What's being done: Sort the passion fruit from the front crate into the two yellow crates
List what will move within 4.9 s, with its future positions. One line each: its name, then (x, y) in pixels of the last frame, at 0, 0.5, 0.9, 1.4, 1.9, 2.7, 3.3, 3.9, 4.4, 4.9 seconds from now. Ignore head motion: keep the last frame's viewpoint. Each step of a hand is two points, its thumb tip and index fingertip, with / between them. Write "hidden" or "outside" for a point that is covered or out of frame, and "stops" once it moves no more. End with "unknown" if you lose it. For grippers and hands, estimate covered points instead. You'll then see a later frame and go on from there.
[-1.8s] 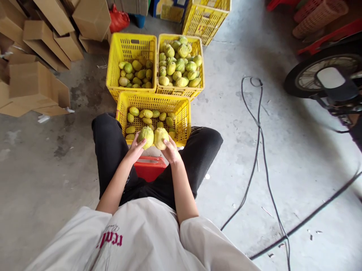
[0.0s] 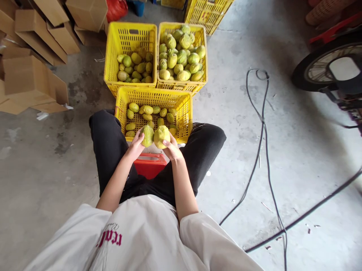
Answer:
left hand: (145, 132)/(147, 126) (149, 137)/(151, 129) (145, 133)/(145, 129) (149, 136)/(146, 125) (153, 139)/(147, 128) (148, 134)/(144, 127) (147, 134)/(146, 124) (149, 135)/(144, 126) (147, 133)/(147, 125) (150, 136)/(143, 127)
right hand: (161, 140)/(160, 131) (159, 137)/(162, 131) (161, 138)/(160, 131) (165, 132)/(164, 128) (165, 132)/(164, 127) (162, 134)/(162, 126) (168, 129)/(164, 129) (160, 135)/(160, 133) stops

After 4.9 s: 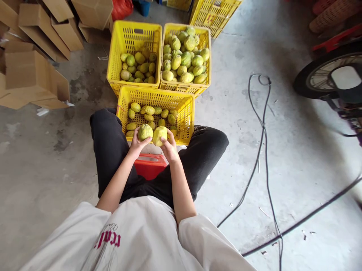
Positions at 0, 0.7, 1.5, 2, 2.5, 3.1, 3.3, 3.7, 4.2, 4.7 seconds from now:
yellow-green ridged passion fruit: (145, 133) (146, 134) (147, 137) (146, 137) (147, 137) (148, 140) (147, 141) (150, 140) (145, 139) (145, 139)
left hand: (151, 136)/(144, 127) (146, 135)/(143, 129) (146, 136)/(146, 129) (150, 136)/(144, 129) (145, 134)/(144, 128) (152, 138)/(146, 132) (147, 137)/(145, 134) (151, 135)/(147, 131) (143, 133)/(143, 130) (149, 134)/(144, 128)

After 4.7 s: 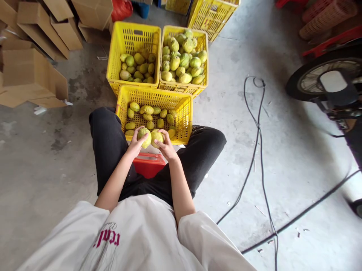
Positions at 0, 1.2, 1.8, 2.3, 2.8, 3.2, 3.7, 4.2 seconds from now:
left hand: (149, 132)/(144, 127) (144, 133)/(145, 126) (148, 133)/(144, 125) (151, 139)/(145, 128) (146, 135)/(143, 128) (150, 132)/(146, 130) (148, 134)/(142, 129) (146, 133)/(143, 128)
right hand: (155, 139)/(158, 132) (158, 137)/(160, 130) (157, 142)/(161, 129) (155, 145)/(160, 132) (158, 136)/(159, 131) (157, 138)/(159, 131) (154, 141)/(158, 131) (161, 136)/(161, 130)

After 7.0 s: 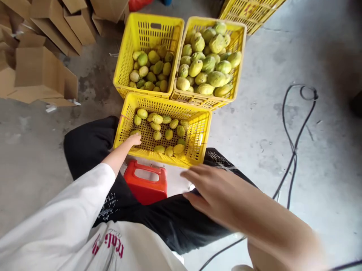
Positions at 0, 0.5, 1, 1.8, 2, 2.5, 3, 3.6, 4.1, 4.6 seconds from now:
yellow passion fruit with pale patch: (157, 135) (158, 135) (158, 134) (150, 161) (149, 173) (149, 162) (146, 164) (148, 163) (148, 164) (147, 161)
green wrinkled passion fruit: (169, 134) (170, 135) (172, 141) (180, 163) (176, 166) (170, 164) (168, 160) stops
right hand: (183, 190)/(176, 187) (170, 137)/(172, 136) unknown

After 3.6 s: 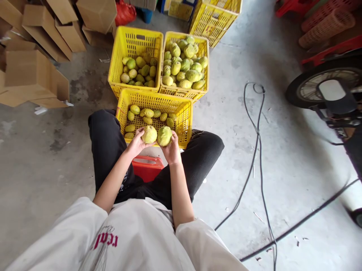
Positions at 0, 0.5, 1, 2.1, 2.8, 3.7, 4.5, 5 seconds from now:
left hand: (146, 129)/(144, 129) (151, 133)/(151, 127) (145, 131)/(147, 126) (153, 137)/(147, 129) (155, 139)/(148, 126) (152, 136)/(147, 126) (148, 133)/(147, 122) (154, 134)/(147, 125)
right hand: (169, 135)/(170, 132) (166, 137)/(168, 130) (168, 138)/(167, 129) (164, 138)/(166, 130) (163, 139)/(168, 130) (170, 136)/(168, 129) (164, 138)/(165, 131) (161, 138)/(168, 129)

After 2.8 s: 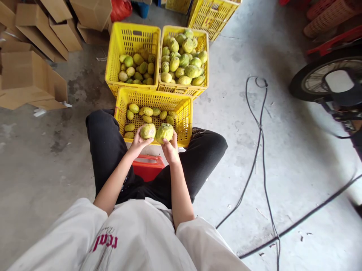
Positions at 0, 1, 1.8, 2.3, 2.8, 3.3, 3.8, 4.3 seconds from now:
left hand: (154, 138)/(147, 126) (151, 135)/(145, 125) (147, 132)/(146, 121) (153, 133)/(146, 124) (144, 131)/(143, 126) (150, 133)/(143, 128) (150, 133)/(141, 129) (141, 132)/(137, 130)
right hand: (162, 138)/(167, 129) (169, 135)/(167, 127) (163, 137)/(164, 130) (160, 137)/(168, 128) (166, 137)/(165, 132) stops

